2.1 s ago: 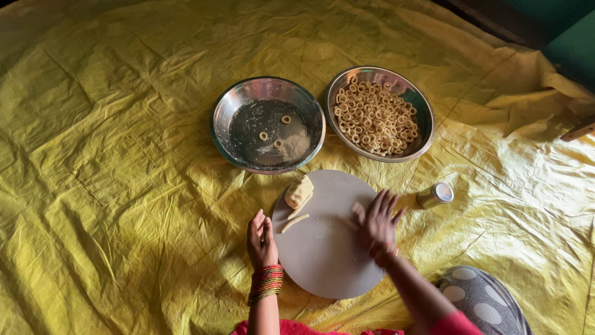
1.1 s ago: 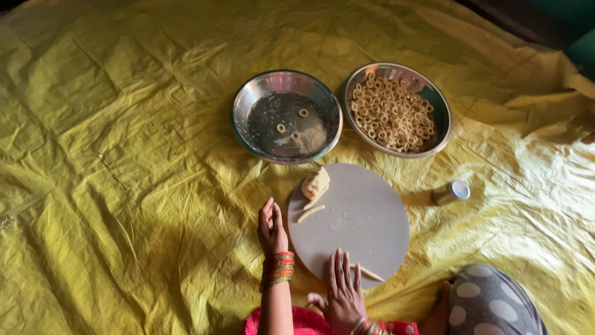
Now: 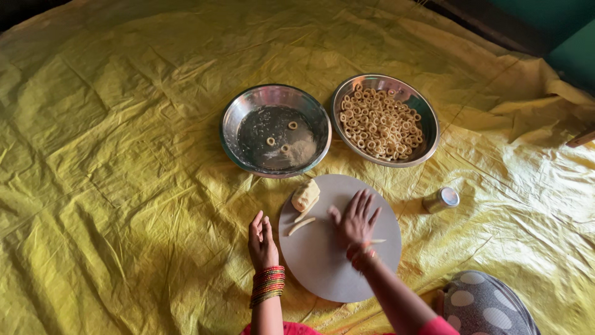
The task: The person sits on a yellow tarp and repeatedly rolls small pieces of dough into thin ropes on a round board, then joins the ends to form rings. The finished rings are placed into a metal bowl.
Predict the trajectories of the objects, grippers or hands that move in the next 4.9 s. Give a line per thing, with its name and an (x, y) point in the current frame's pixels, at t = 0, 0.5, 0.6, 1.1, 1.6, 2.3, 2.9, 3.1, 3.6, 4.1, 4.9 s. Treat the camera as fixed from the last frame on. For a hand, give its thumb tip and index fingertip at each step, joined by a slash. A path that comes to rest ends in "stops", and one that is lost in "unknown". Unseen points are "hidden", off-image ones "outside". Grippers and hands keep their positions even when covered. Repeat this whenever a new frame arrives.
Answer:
long thin dough rope: (363, 242) (340, 269) (342, 273) (337, 268) (335, 269) (354, 253) (364, 243) (367, 240) (374, 232) (341, 272) (343, 273)
left hand: (265, 219)/(261, 212) (262, 223)/(259, 213) (260, 224)/(259, 214) (259, 224)/(259, 214) (259, 221)/(260, 213) (260, 220)/(260, 212) (255, 221)/(256, 212) (254, 221)/(256, 213) (256, 219)/(259, 211) (254, 221)/(254, 212) (251, 219)/(252, 211)
right hand: (329, 211)/(359, 192) (338, 257)/(364, 226) (356, 233)/(385, 209) (321, 264)/(347, 231) (314, 284)/(341, 243) (341, 284)/(360, 253) (297, 248)/(325, 218) (305, 242)/(329, 211) (352, 231)/(372, 207) (323, 308)/(337, 268) (360, 284)/(357, 275)

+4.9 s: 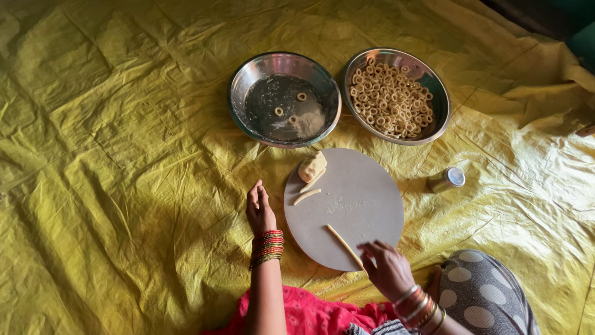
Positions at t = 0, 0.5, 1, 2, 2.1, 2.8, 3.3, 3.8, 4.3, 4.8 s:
long thin dough rope: (346, 247) (346, 244) (345, 218) (336, 229) (337, 237) (329, 220) (333, 240) (335, 227) stops
left hand: (259, 188)/(260, 180) (225, 191)/(211, 192) (232, 191)/(226, 187) (235, 190)/(235, 185) (235, 190)/(235, 184) (236, 191)/(236, 185) (234, 193)/(234, 187) (232, 194)/(233, 187) (233, 195)/(235, 187) (235, 192)/(238, 184)
right hand: (362, 257)/(359, 249) (368, 264)/(366, 252) (359, 220)/(355, 213) (329, 208)/(342, 170) (333, 220)/(346, 181) (325, 242)/(342, 201) (314, 275)/(332, 224) (294, 266)/(307, 222) (291, 254)/(306, 213) (292, 253)/(309, 213)

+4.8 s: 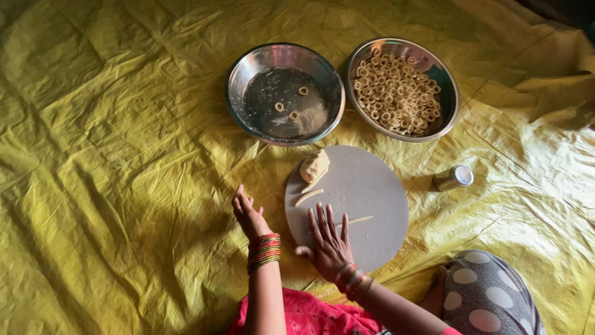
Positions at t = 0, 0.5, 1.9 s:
long thin dough rope: (342, 224) (345, 234) (350, 250)
right hand: (297, 254)/(314, 213) (304, 274)/(324, 229) (325, 295)/(343, 247)

